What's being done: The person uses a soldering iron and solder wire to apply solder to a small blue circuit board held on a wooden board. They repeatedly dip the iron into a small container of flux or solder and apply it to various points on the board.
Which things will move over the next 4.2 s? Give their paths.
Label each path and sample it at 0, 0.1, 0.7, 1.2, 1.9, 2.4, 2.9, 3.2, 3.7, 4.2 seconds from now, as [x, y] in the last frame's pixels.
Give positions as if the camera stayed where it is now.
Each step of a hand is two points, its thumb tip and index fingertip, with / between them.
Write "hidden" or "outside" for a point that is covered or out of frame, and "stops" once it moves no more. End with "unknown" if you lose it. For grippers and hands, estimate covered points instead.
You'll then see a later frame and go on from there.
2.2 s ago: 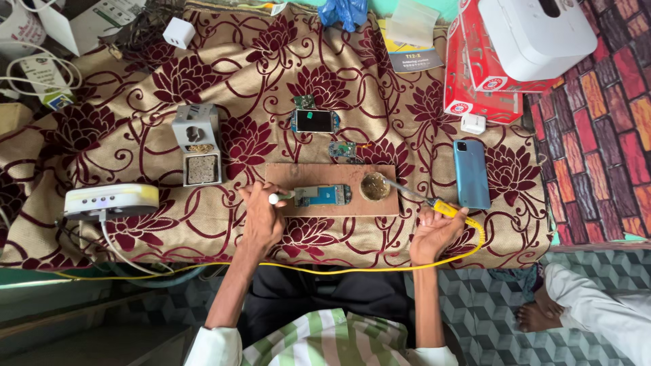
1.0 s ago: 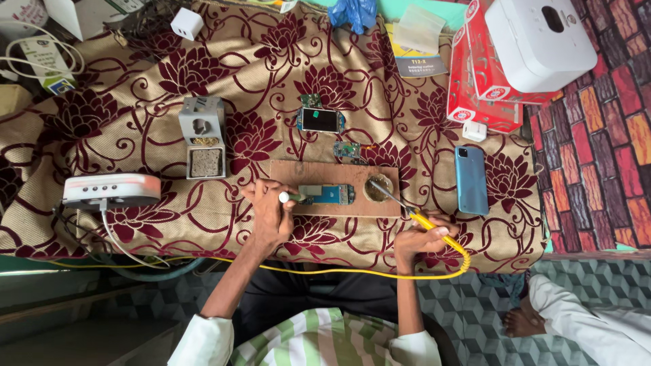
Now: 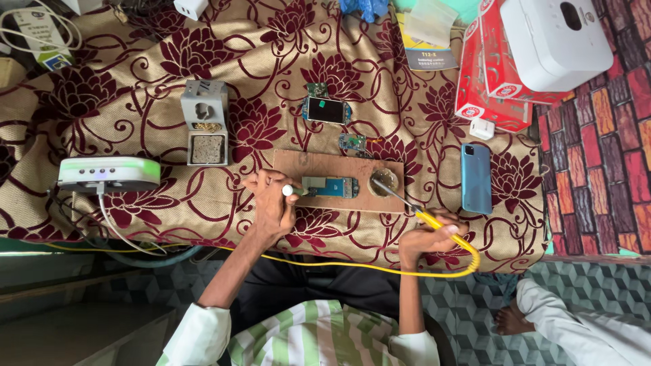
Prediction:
yellow-handled soldering iron: [421, 215] [433, 219] [404, 212] [386, 206] [365, 209] [360, 214] [404, 222] [403, 233] [375, 223] [361, 222]
green tool with white cap: [296, 191] [296, 193] [290, 193] [282, 185] [283, 187] [287, 190] [299, 190] [293, 189] [296, 185] [297, 183]
left hand: [296, 191]/[297, 187] [296, 191]/[297, 187] [292, 191]/[299, 191] [278, 186]/[282, 182] [280, 186]/[286, 184] [285, 186]/[290, 185] [293, 192]/[296, 184] [288, 186]/[292, 185] [290, 185]/[294, 181] [290, 188]/[294, 179]
right hand: [457, 227]/[442, 222] [477, 235]/[451, 230] [442, 213]/[423, 213] [425, 207]/[402, 207] [397, 210]/[385, 210] [388, 217]/[382, 218] [447, 230]/[427, 230] [445, 237]/[425, 239] [412, 225]/[399, 226] [388, 223]/[383, 225]

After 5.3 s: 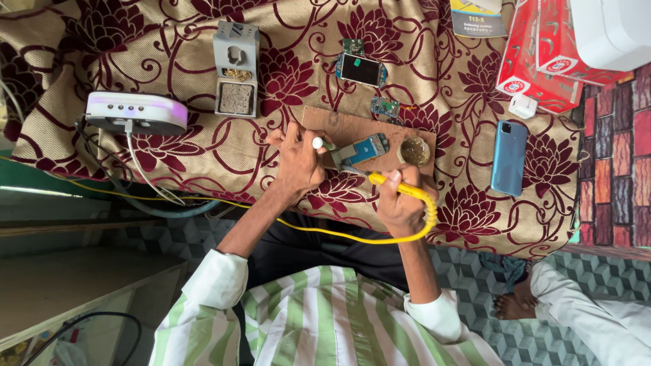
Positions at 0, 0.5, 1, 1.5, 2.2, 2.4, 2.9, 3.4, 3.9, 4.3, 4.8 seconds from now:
yellow-handled soldering iron: [375, 178] [368, 165] [380, 165] [457, 192] [445, 194] [445, 196] [431, 191] [428, 188] [425, 185] [430, 177] [429, 173]
green tool with white cap: [325, 145] [326, 144] [310, 138] [332, 166] [316, 158] [312, 161] [303, 160] [303, 163] [303, 163] [307, 160] [302, 151]
left hand: [317, 152]/[324, 144] [317, 153]/[324, 143] [307, 137]/[313, 137] [328, 168]/[330, 165] [314, 159]/[316, 157] [308, 165]/[314, 157] [299, 158]/[305, 157] [301, 160]/[304, 159] [301, 158]/[304, 157] [303, 155]/[309, 156] [297, 149]/[305, 152]
right hand: [394, 170]/[394, 178] [383, 145]/[389, 168] [400, 149]/[398, 170] [510, 214]/[471, 205] [491, 207]/[460, 202] [489, 209]/[461, 205] [476, 199]/[452, 196] [471, 199]/[447, 194] [468, 192]/[445, 189] [478, 178]/[455, 179] [461, 178]/[450, 175]

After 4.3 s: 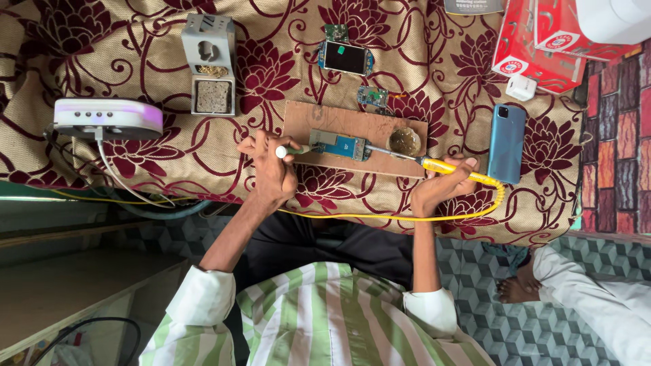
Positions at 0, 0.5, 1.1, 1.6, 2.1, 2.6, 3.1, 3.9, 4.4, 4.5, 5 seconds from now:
yellow-handled soldering iron: [426, 163] [423, 160] [422, 165] [423, 165] [428, 166] [426, 160] [423, 151] [433, 154] [431, 154] [430, 152] [430, 143]
green tool with white cap: [293, 151] [287, 143] [291, 141] [293, 142] [290, 144] [307, 142] [310, 153] [296, 131] stops
left hand: [288, 147]/[296, 147] [281, 141]/[291, 143] [286, 142]/[292, 141] [286, 142]/[295, 142] [289, 145]/[292, 139] [303, 144]/[307, 137] [306, 154]/[313, 149] [291, 132]/[295, 129] [286, 133]/[292, 132] [287, 134]/[292, 132] [286, 129]/[293, 127]
right hand: [477, 163]/[452, 164] [457, 164]/[446, 161] [469, 157]/[448, 162] [469, 158]/[445, 162] [474, 166]/[451, 164] [466, 153]/[449, 158] [460, 141]/[445, 149] [477, 158]/[451, 157] [472, 156]/[451, 158] [471, 155]/[450, 158] [462, 151]/[450, 146]

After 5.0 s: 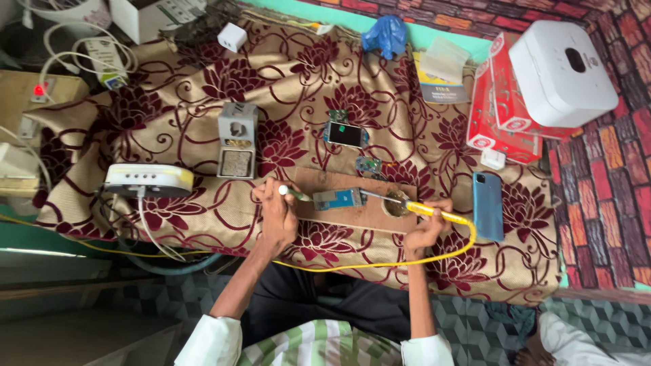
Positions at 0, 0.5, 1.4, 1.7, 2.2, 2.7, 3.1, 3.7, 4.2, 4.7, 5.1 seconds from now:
yellow-handled soldering iron: [411, 206] [415, 222] [414, 221] [413, 225] [413, 226] [411, 225] [412, 221] [422, 220] [417, 218] stops
right hand: [437, 212]/[428, 209] [447, 224]/[438, 226] [444, 222]/[440, 221] [435, 225]/[430, 225] [444, 234]/[431, 229] [438, 228]/[427, 227] [439, 226]/[426, 223] [451, 227]/[436, 222] [443, 221]/[430, 219] [440, 219]/[430, 222] [438, 220]/[430, 223]

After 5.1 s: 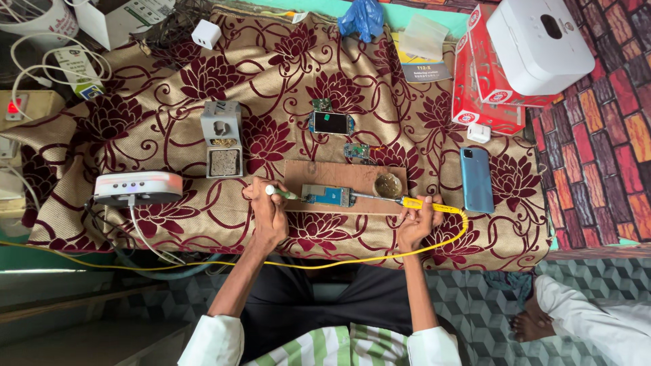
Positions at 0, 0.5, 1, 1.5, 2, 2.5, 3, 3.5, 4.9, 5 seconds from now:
right hand: [431, 199]/[424, 203] [432, 199]/[428, 197] [431, 198]/[423, 201] [430, 201]/[419, 203] [419, 195]/[411, 197] [448, 207]/[433, 205] [432, 201]/[424, 203] [418, 195]/[415, 193] [439, 209]/[428, 207] [436, 205]/[425, 207]

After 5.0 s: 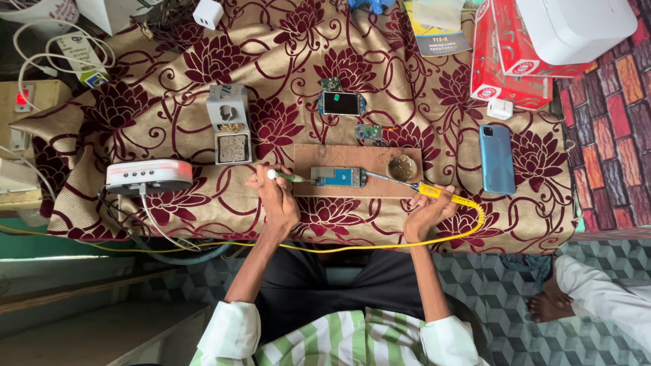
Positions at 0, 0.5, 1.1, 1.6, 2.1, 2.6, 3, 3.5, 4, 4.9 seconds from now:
yellow-handled soldering iron: [423, 189] [419, 186] [409, 192] [400, 200] [415, 204] [407, 205] [411, 198] [417, 193] [433, 203] [422, 194]
right hand: [451, 190]/[439, 191] [444, 184]/[436, 188] [428, 199]/[422, 194] [411, 212]/[410, 202] [430, 215]/[427, 204] [423, 216]/[419, 204] [440, 205]/[426, 199] [450, 194]/[432, 196] [470, 210]/[448, 206] [458, 194]/[436, 193]

